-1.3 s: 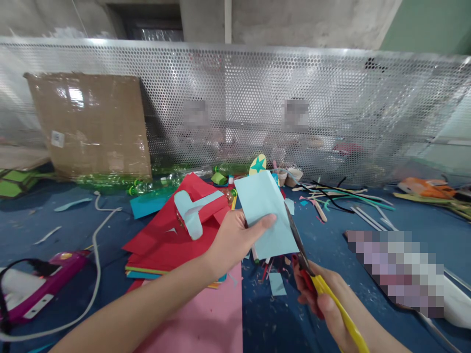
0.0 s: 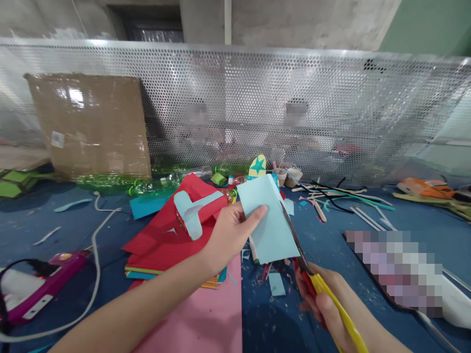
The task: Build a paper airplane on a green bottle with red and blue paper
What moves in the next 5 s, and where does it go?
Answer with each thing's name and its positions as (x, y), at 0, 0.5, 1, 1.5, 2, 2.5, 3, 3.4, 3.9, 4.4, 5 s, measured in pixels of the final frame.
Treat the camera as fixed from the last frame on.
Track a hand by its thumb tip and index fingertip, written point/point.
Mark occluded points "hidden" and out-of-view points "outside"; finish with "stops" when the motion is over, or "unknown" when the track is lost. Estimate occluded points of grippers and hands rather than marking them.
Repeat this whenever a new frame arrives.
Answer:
light blue paper sheet: (268, 219) (278, 231) (281, 236) (283, 237) (283, 240) (287, 247) (289, 250) (290, 255) (291, 256) (251, 296) (253, 318)
scissors with yellow and red handles: (313, 277) (318, 277) (319, 279) (323, 280) (321, 275) (323, 276) (324, 277) (323, 276) (320, 275) (313, 236) (308, 239)
left hand: (268, 207)/(273, 208) (278, 218)/(282, 224) (280, 218)/(284, 222) (282, 220)/(285, 224) (284, 223)/(288, 229) (289, 229)/(295, 234) (290, 231)/(296, 240) (293, 236)/(295, 245) (293, 239)/(294, 251) (260, 281)/(251, 238) (252, 295)/(265, 298)
right hand: (318, 294)/(309, 301) (325, 294)/(303, 297) (331, 300)/(302, 297) (334, 302)/(318, 308) (327, 294)/(305, 296) (332, 290)/(291, 284) (331, 290)/(315, 308) (332, 289)/(296, 287) (313, 260)/(310, 290) (316, 239)/(322, 241) (301, 245)/(307, 240)

